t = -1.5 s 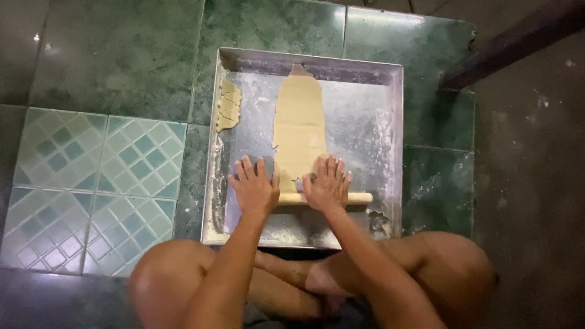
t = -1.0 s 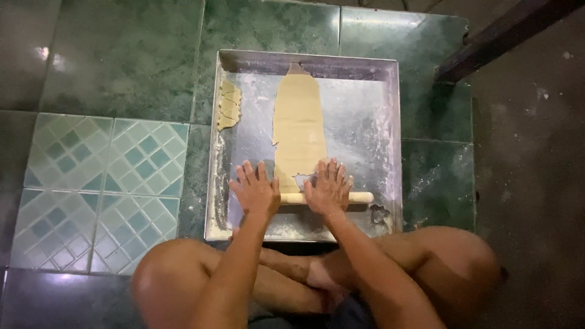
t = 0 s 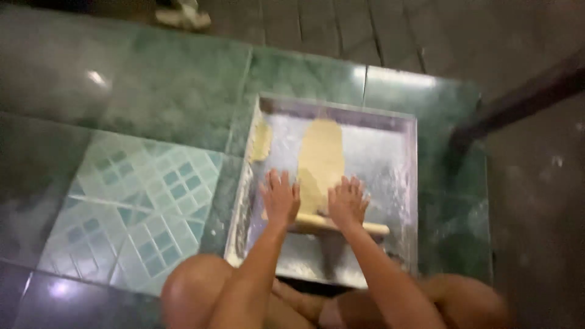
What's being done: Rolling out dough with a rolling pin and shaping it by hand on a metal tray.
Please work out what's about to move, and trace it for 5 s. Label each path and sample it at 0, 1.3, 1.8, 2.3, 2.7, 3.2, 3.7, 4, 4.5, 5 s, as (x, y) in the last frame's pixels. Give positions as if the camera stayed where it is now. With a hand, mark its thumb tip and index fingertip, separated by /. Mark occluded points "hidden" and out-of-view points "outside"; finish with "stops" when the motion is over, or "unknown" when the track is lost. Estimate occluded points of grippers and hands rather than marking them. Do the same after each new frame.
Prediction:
wooden rolling pin: (324, 223) (323, 211) (325, 215) (322, 195) (322, 188) (322, 207) (326, 198) (326, 187) (323, 168) (325, 173)
left hand: (297, 185)/(286, 174) (297, 198)/(286, 183) (302, 204)/(289, 190) (304, 164)/(290, 150) (306, 153)/(296, 140) (305, 196)/(293, 181) (311, 221)/(296, 199) (308, 194)/(296, 179) (308, 147)/(298, 129) (313, 161)/(302, 144)
right hand: (331, 191)/(342, 179) (326, 205)/(335, 190) (328, 214)/(340, 200) (325, 171)/(341, 157) (325, 159)/(337, 146) (326, 201)/(336, 187) (334, 205)/(349, 190) (331, 194)/(344, 180) (330, 148)/(344, 134) (332, 161)/(344, 148)

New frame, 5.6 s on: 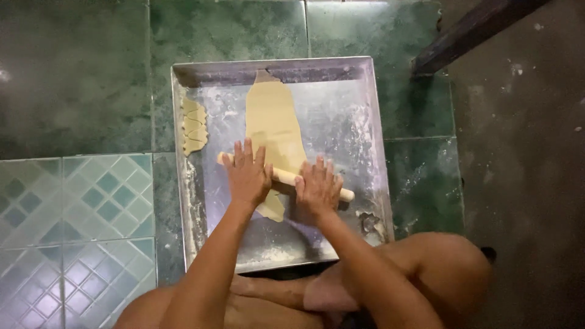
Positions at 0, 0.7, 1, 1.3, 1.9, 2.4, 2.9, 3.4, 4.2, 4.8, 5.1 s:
wooden rolling pin: (286, 177) (284, 178) (288, 165) (290, 158) (288, 167) (290, 154) (289, 161) (295, 146) (249, 218) (256, 194) (251, 181)
left hand: (269, 164)/(261, 147) (268, 168)/(255, 149) (282, 137)/(272, 119) (289, 121)/(277, 103) (282, 139)/(269, 121) (300, 112)/(288, 94) (296, 129)/(278, 107) (309, 100)/(294, 86) (242, 198)/(224, 185) (239, 193)/(221, 180) (241, 181)/(230, 174)
right hand: (299, 177)/(307, 163) (294, 184)/(306, 168) (305, 158)/(318, 142) (310, 141)/(324, 129) (300, 162)/(312, 147) (308, 140)/(329, 126) (324, 135)/(328, 119) (333, 127)/(334, 115) (268, 212)/(273, 192) (280, 191)/(284, 191) (273, 153)/(280, 139)

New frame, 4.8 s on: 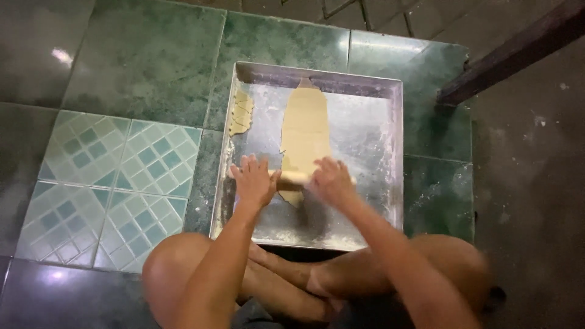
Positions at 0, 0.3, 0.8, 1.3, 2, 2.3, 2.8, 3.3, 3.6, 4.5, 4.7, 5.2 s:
wooden rolling pin: (292, 176) (290, 164) (291, 160) (292, 184) (293, 206) (296, 206) (336, 213) (314, 189) (312, 194) (310, 199) (310, 197) (306, 189)
left hand: (278, 173)/(264, 160) (281, 163)/(272, 158) (279, 146)/(267, 131) (284, 191)/(268, 174) (283, 223)/(275, 208) (283, 219)/(275, 210) (313, 172)/(307, 163) (283, 181)/(275, 166) (283, 180)/(272, 161) (279, 196)/(262, 186) (279, 189)/(262, 178) (276, 164)/(265, 149)
right hand: (314, 177)/(318, 177) (314, 143)/(321, 132) (308, 139)/(321, 124) (314, 185)/(322, 170) (321, 215)/(329, 213) (351, 209)/(357, 205) (359, 226)/(359, 219) (331, 204)/(338, 188) (322, 177)/(341, 165) (320, 201)/(331, 188) (322, 196)/(334, 179) (319, 166)/(334, 151)

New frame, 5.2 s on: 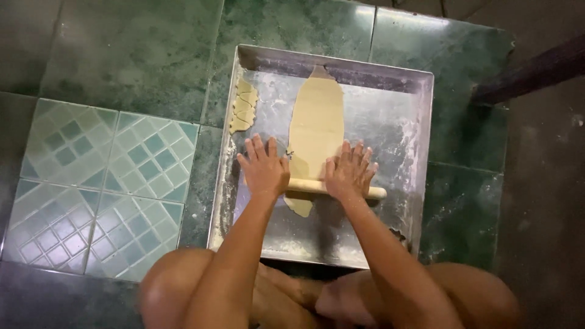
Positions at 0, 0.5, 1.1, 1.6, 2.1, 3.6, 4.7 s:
wooden rolling pin: (314, 186) (318, 194) (319, 192) (317, 179) (319, 186) (317, 171) (320, 170)
left hand: (282, 157)/(270, 139) (284, 179)/(267, 165) (286, 175)/(272, 159) (291, 142)/(275, 127) (285, 165)/(273, 148) (301, 134)/(286, 119) (308, 170)/(288, 149)
right hand: (330, 161)/(348, 144) (331, 188)/(343, 172) (333, 182)/(347, 166) (330, 147)/(347, 132) (329, 175)/(342, 161) (318, 138)/(332, 119) (328, 178)/(345, 157)

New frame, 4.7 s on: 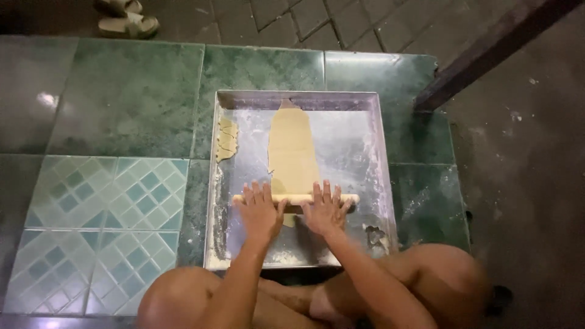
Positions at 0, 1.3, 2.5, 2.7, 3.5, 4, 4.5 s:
wooden rolling pin: (296, 199) (294, 199) (296, 218) (297, 224) (308, 220) (291, 192) (285, 206)
left hand: (285, 200)/(265, 185) (284, 203)/(263, 188) (272, 194)/(253, 182) (274, 209)/(254, 196) (272, 198)/(251, 186) (282, 169)/(269, 154) (269, 192)/(265, 184)
right hand: (304, 206)/(317, 186) (298, 207)/(313, 189) (296, 197)/(305, 180) (299, 213)/(304, 197) (304, 227)/(309, 218) (287, 202)/(296, 182) (269, 237)/(277, 202)

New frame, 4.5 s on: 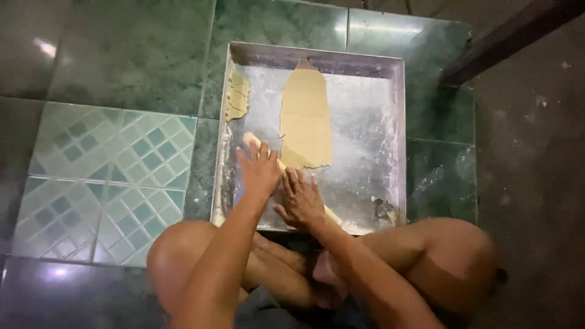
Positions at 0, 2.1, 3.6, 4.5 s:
wooden rolling pin: (292, 179) (278, 223) stops
metal cookie cutter: (384, 209) (384, 209) (291, 180) (292, 183)
left hand: (277, 163)/(273, 155) (282, 196)/(283, 191) (279, 182)/(277, 178) (284, 188)/(282, 185)
right hand: (274, 209)/(285, 175) (391, 289)/(400, 312) (304, 197)/(297, 178) (301, 197)/(301, 192)

